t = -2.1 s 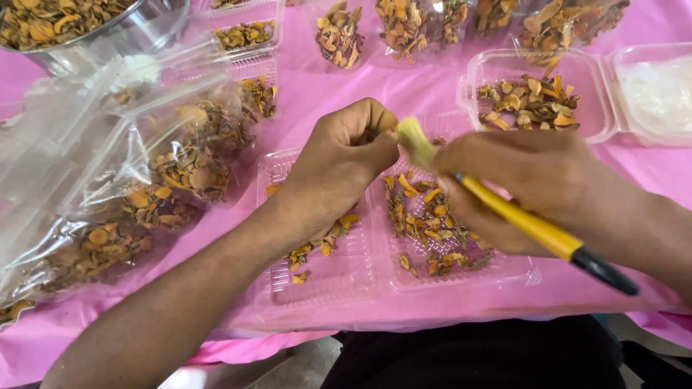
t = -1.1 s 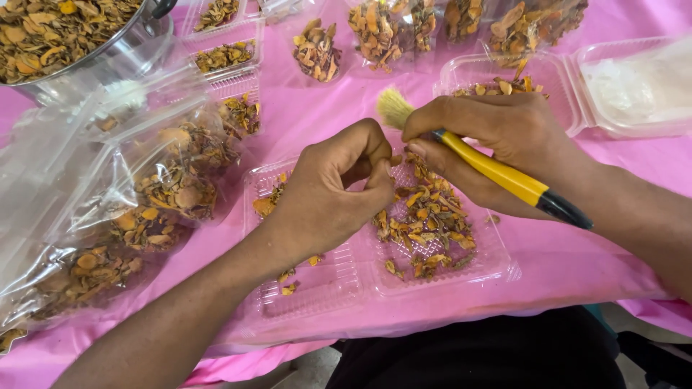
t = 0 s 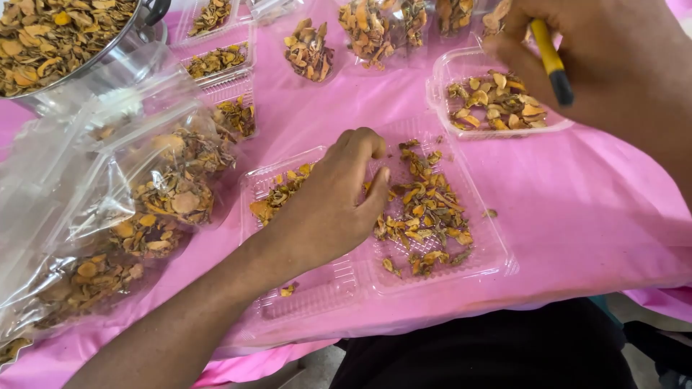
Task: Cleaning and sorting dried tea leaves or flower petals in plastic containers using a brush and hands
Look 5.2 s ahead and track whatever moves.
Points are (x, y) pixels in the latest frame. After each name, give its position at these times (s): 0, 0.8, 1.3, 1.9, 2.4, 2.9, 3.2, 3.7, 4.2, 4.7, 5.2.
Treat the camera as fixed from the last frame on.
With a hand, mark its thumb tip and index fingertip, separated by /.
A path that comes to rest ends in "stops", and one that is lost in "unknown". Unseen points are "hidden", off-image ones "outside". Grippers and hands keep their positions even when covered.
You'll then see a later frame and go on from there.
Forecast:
yellow-handled paintbrush: (543, 43) (448, 184) (476, 137) (475, 145) (480, 160) (454, 152) (434, 168) (456, 161) (473, 180) (450, 161) (523, 63)
thin dried brown slice: hidden hidden (396, 153) (373, 148) (364, 141) (366, 143) (375, 149) (388, 157) (389, 154) (390, 152) hidden
left hand: (388, 171)/(384, 167) (382, 180)/(378, 190) (386, 165)/(389, 173) (367, 151)/(366, 164) (358, 136)/(354, 155) (358, 143)/(364, 152) (372, 148)/(366, 161) (386, 172)/(382, 179) (370, 155)/(362, 164) (385, 173)/(384, 179) (377, 173)/(380, 175)
right hand: (489, 45)/(510, 69) (443, 185)/(438, 204) (409, 157)/(412, 166) (412, 135)/(412, 97) (411, 138)/(420, 134) (399, 141)/(400, 140) (389, 159)/(384, 156) (393, 157)/(390, 155) (422, 138)/(423, 106) (389, 152)/(398, 143) (482, 42)/(482, 60)

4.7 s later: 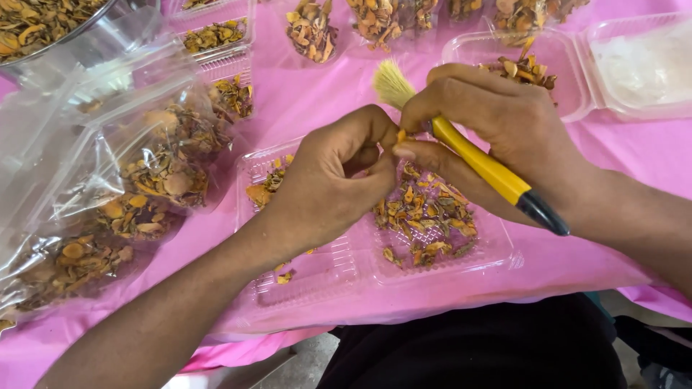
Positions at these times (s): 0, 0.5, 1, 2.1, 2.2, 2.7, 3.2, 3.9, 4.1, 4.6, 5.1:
yellow-handled paintbrush: (465, 148) (543, 47) (428, 162) (462, 149) (466, 145) (499, 143) (543, 131) (483, 150) (446, 155) (485, 144) (530, 114)
long dried orange slice: hidden hidden hidden (382, 123) (379, 121) (379, 123) (380, 122) (379, 121) (383, 127) (400, 136) (392, 128)
left hand: (392, 159)/(392, 165) (383, 159)/(385, 162) (351, 175)/(355, 164) (382, 138)/(368, 153) (380, 139)/(367, 153) (377, 136)/(350, 155) (377, 158)/(363, 157) (374, 140)/(361, 151) (382, 144)/(363, 160) (395, 146)/(389, 161) (380, 130)/(382, 144)
right hand: (399, 136)/(409, 126) (501, 23)/(500, 43) (396, 175)/(385, 157) (398, 148)/(396, 135) (412, 144)/(394, 132) (426, 141)/(388, 111) (474, 94)/(489, 41) (433, 117)/(418, 118) (402, 145)/(396, 137) (412, 129)/(418, 108) (444, 119)/(430, 120)

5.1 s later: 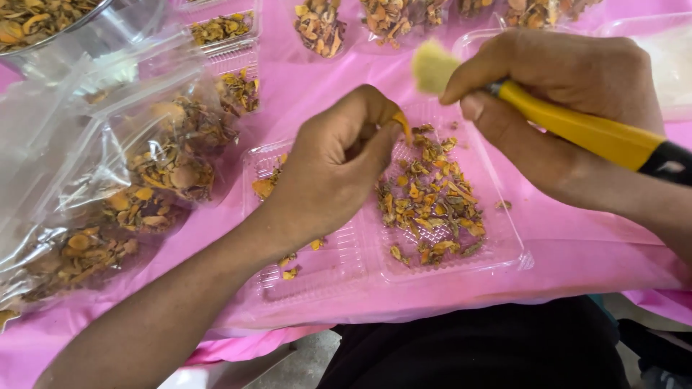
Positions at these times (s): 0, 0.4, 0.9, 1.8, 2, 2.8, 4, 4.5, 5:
yellow-handled paintbrush: (546, 115) (541, 90) (507, 148) (469, 136) (480, 146) (549, 121) (525, 174) (519, 130) (496, 135)
small dried brown piece: hidden hidden hidden (419, 160) (407, 151) (406, 138) (390, 127) hidden hidden
left hand: (392, 127)/(393, 141) (407, 144)/(413, 145) (382, 161)/(383, 169) (413, 159)/(413, 178) (408, 155)/(407, 168) (397, 139)/(391, 158) (391, 124)/(376, 153) (403, 142)/(401, 158) (373, 157)/(375, 163)
right hand: (458, 117)/(443, 118) (466, 83)/(481, 91) (487, 144)/(458, 153) (449, 146)/(428, 159) (435, 166)/(435, 144) (481, 92)/(464, 115) (460, 133)/(447, 121) (452, 123)/(461, 133) (459, 120)/(442, 117)

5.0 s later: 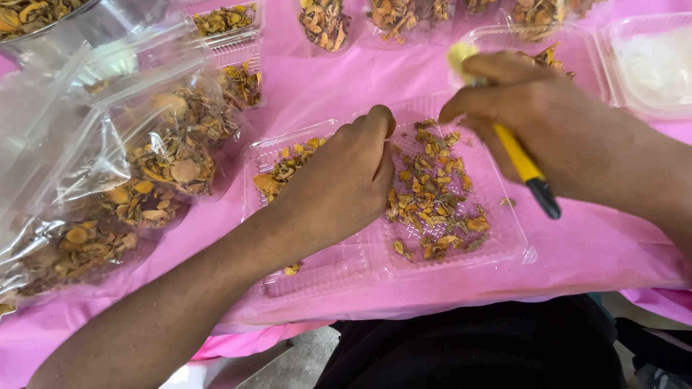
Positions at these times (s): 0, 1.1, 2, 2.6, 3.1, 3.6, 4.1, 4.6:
yellow-handled paintbrush: (501, 130) (488, 142) (513, 118) (513, 126) (519, 174) (536, 153) (492, 155) (505, 150)
dried reddish-orange slice: hidden hidden (430, 145) (425, 147) (394, 114) (389, 107) (419, 129) (424, 142)
left hand: (378, 151)/(379, 158) (406, 152)/(396, 174) (416, 151)/(417, 164) (418, 150)/(400, 162) (393, 133)/(379, 144) (379, 121)/(376, 131) (413, 133)/(404, 148) (416, 158)/(405, 168)
right hand: (464, 114)/(447, 112) (437, 159)/(441, 147) (420, 139)/(429, 136) (417, 128)/(425, 133) (450, 167)/(449, 143) (457, 138)/(456, 151) (420, 141)/(428, 133) (430, 135)/(431, 130)

